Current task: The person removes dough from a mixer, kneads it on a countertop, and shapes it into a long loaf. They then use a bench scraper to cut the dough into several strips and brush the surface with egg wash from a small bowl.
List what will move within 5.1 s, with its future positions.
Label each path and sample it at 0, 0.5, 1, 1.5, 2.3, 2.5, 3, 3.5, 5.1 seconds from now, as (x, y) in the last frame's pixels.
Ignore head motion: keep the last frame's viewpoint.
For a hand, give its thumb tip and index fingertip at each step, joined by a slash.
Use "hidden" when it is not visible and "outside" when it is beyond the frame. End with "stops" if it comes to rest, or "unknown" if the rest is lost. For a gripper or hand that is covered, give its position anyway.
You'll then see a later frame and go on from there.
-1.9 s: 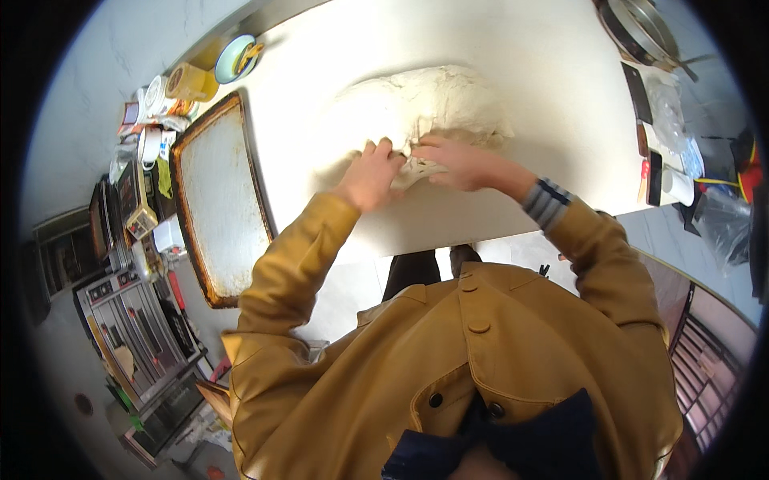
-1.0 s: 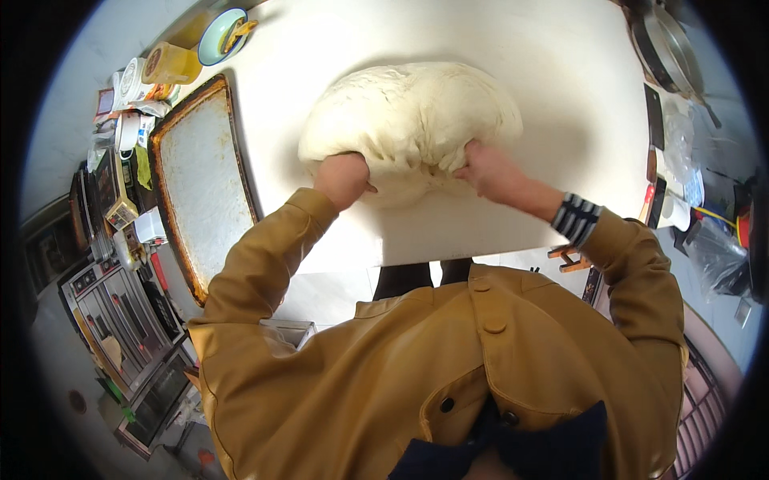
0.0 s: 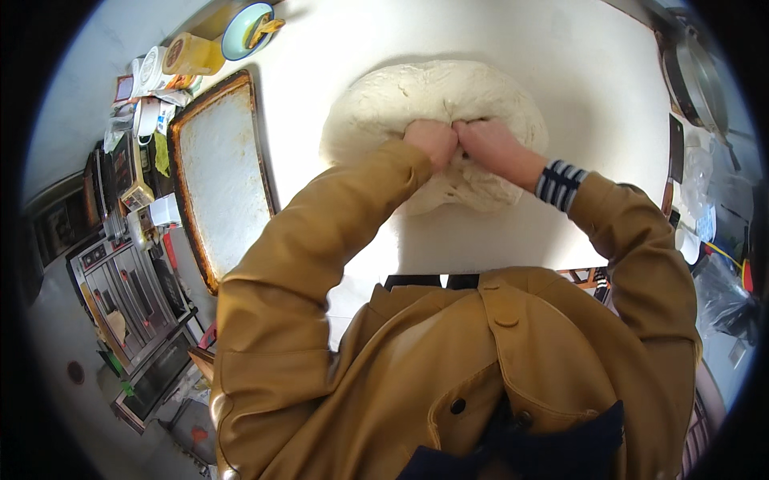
large white dough: (436, 118) (430, 138) (437, 164) (440, 206) (407, 150) (394, 145) (433, 208) (436, 152) (435, 116)
left hand: (443, 151)/(439, 151) (396, 118)/(391, 56) (399, 153)/(417, 109) (410, 245)/(418, 245) (353, 83)/(337, 43) (370, 100)/(360, 74) (425, 256)/(434, 256) (397, 187)/(415, 177) (413, 165)/(416, 90)
right hand: (462, 141)/(463, 137) (461, 98)/(441, 49) (475, 133)/(450, 106) (468, 252)/(448, 249) (435, 132)/(420, 79) (388, 134)/(388, 80) (456, 253)/(445, 248) (448, 174)/(428, 164) (485, 129)/(483, 121)

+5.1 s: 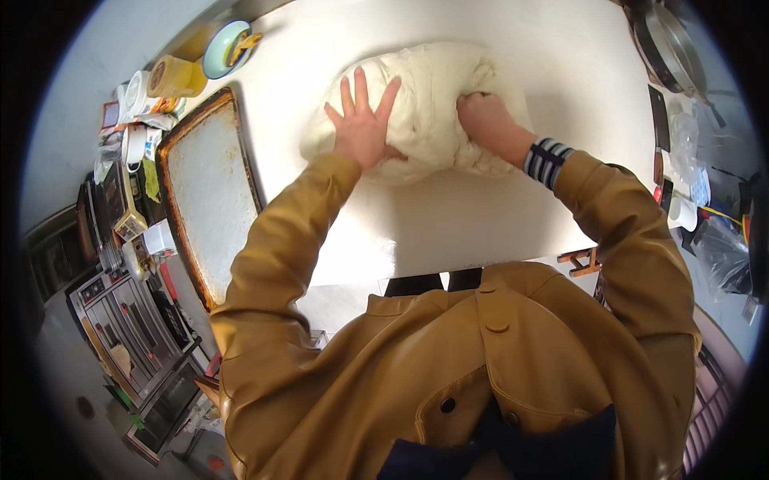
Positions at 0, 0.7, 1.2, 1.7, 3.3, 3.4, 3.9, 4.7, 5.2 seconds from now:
large white dough: (418, 114) (431, 118) (437, 212) (432, 176) (445, 191) (442, 176) (429, 102) (449, 180) (442, 112)
left hand: (402, 164)/(397, 89) (393, 98)/(403, 49) (421, 251)/(426, 243) (409, 212)/(417, 207) (401, 240)/(397, 238) (383, 207)/(380, 196) (359, 76)/(348, 46) (419, 217)/(428, 212) (408, 136)/(415, 99)
right hand: (470, 122)/(467, 114) (454, 80)/(430, 45) (496, 253)/(475, 249) (485, 208)/(465, 207) (471, 224)/(461, 222) (464, 199)/(452, 194) (454, 64)/(442, 44) (516, 210)/(530, 201) (539, 101)/(535, 76)

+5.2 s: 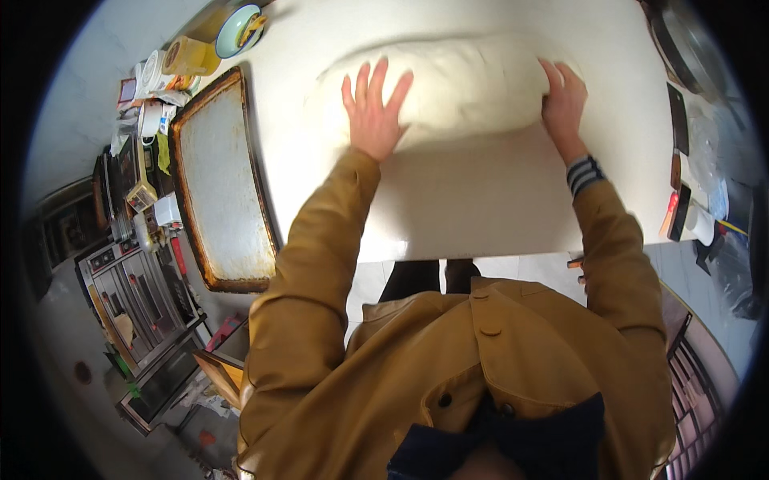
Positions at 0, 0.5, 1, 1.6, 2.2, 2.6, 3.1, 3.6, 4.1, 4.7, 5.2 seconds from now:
large white dough: (442, 92) (443, 91) (435, 81) (449, 69) (452, 80) (455, 162) (444, 94) (439, 81) (461, 160) (460, 144) (458, 108)
left hand: (407, 117)/(412, 77) (383, 158)/(370, 102) (361, 105)/(345, 37) (379, 49)/(366, 1) (388, 94)/(391, 51) (421, 215)/(413, 204) (413, 117)/(392, 77) (384, 57)/(365, 46) (325, 224)/(326, 214) (349, 168)/(366, 149) (290, 138)/(269, 125)
right hand: (547, 87)/(540, 59) (395, 121)/(366, 97) (444, 84)/(433, 38) (518, 29)/outside (530, 83)/(525, 50) (538, 208)/(533, 196) (541, 85)/(533, 73) (446, 33)/(453, 26) (586, 190)/(577, 177) (565, 118)/(557, 82) (603, 131)/(610, 107)

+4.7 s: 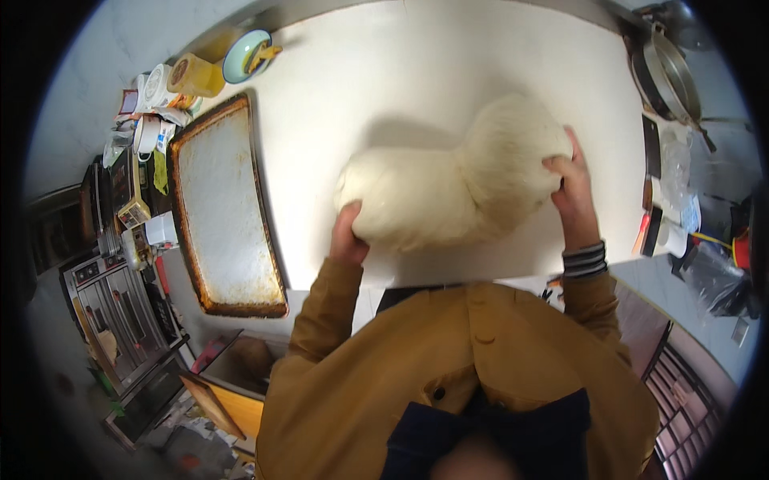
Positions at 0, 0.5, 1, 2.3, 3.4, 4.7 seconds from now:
large white dough: (454, 182) (450, 146) (453, 162) (450, 138) (456, 133) (456, 133)
left hand: (357, 204)/(370, 186) (300, 172)/(277, 157) (411, 202)/(388, 146) (425, 178)/(416, 131) (625, 151)/(616, 148) (531, 183)/(524, 162)
right hand: (548, 164)/(543, 131) (580, 166)/(587, 144) (526, 162)/(536, 136) (441, 148)/(446, 108) (622, 160)/(612, 153) unknown

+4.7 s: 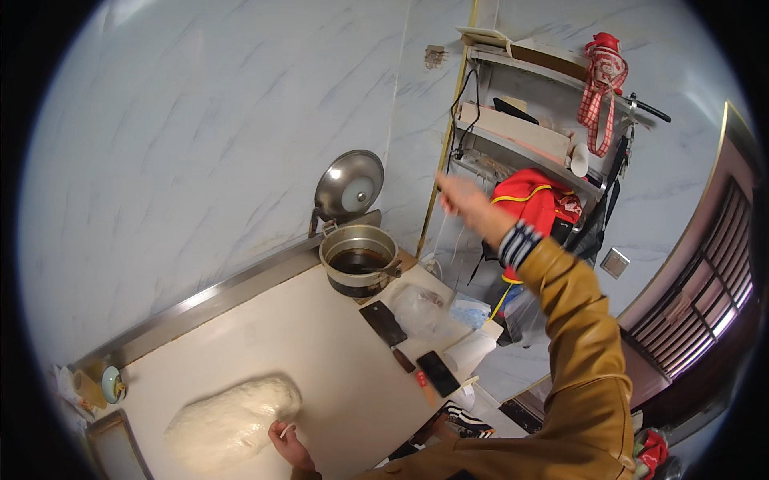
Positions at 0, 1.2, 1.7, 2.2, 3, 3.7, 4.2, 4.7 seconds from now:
left hand: (291, 431)/(277, 421) (316, 431)/(312, 429) (296, 436)/(291, 431) outside/(280, 479) outside/(305, 479) (275, 447)/(273, 438) (258, 458)/(250, 451) (271, 456)/(270, 453)

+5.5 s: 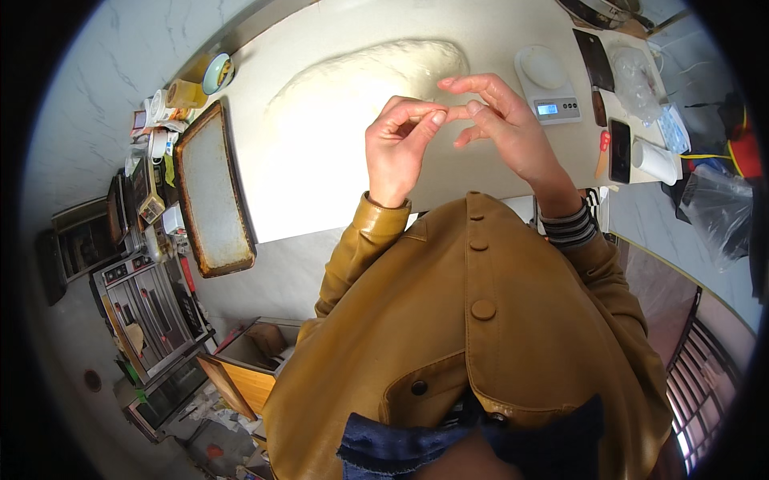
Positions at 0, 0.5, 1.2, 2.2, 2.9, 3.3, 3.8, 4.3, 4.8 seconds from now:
cleaver with wooden handle: (595, 71) (595, 71) (595, 71) (595, 71) (595, 71) (595, 71) (595, 71) (595, 58) (579, 50)
left hand: (438, 115)/(440, 109) (410, 106)/(427, 103) (422, 117)/(441, 121) (442, 123)/(444, 121) (361, 182)/(364, 180) (392, 153)/(393, 147) (449, 141)/(449, 138) (454, 143)/(451, 137) (473, 98)/(477, 100)
right hand: (472, 102)/(452, 92) (452, 109)/(444, 100) (443, 117)/(436, 111) (445, 113)/(437, 118) (451, 50)/(453, 64) (459, 59)/(453, 73) (573, 75)/(573, 76) (576, 76)/(582, 69) (560, 79)/(557, 63)

